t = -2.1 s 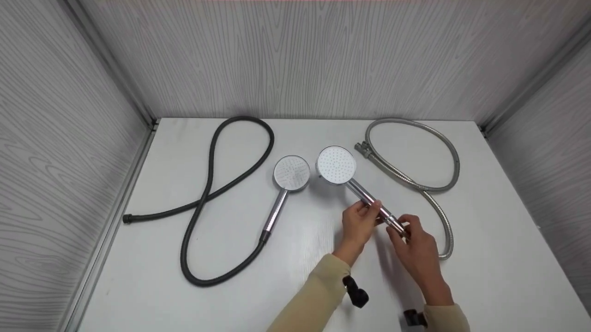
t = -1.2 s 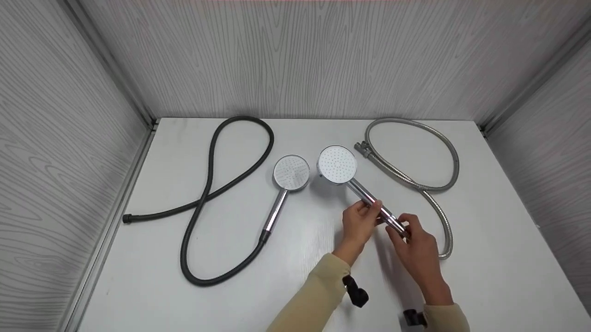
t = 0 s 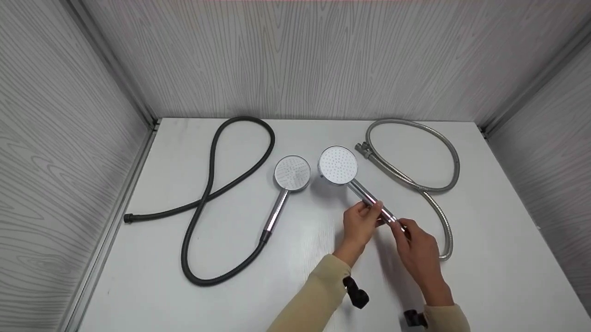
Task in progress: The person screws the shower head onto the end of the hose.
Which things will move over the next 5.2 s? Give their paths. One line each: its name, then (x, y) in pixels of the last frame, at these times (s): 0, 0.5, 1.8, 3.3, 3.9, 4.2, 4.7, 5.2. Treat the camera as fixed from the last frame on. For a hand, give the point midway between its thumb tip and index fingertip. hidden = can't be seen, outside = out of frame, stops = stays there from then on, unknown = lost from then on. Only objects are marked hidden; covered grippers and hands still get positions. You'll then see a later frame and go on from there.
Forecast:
left hand: (378, 199) (378, 199) (377, 198) (377, 201) (373, 206) (371, 208) (369, 209) (365, 215)
right hand: (389, 219) (389, 220) (389, 222) (385, 227) (381, 232) (379, 234) stops

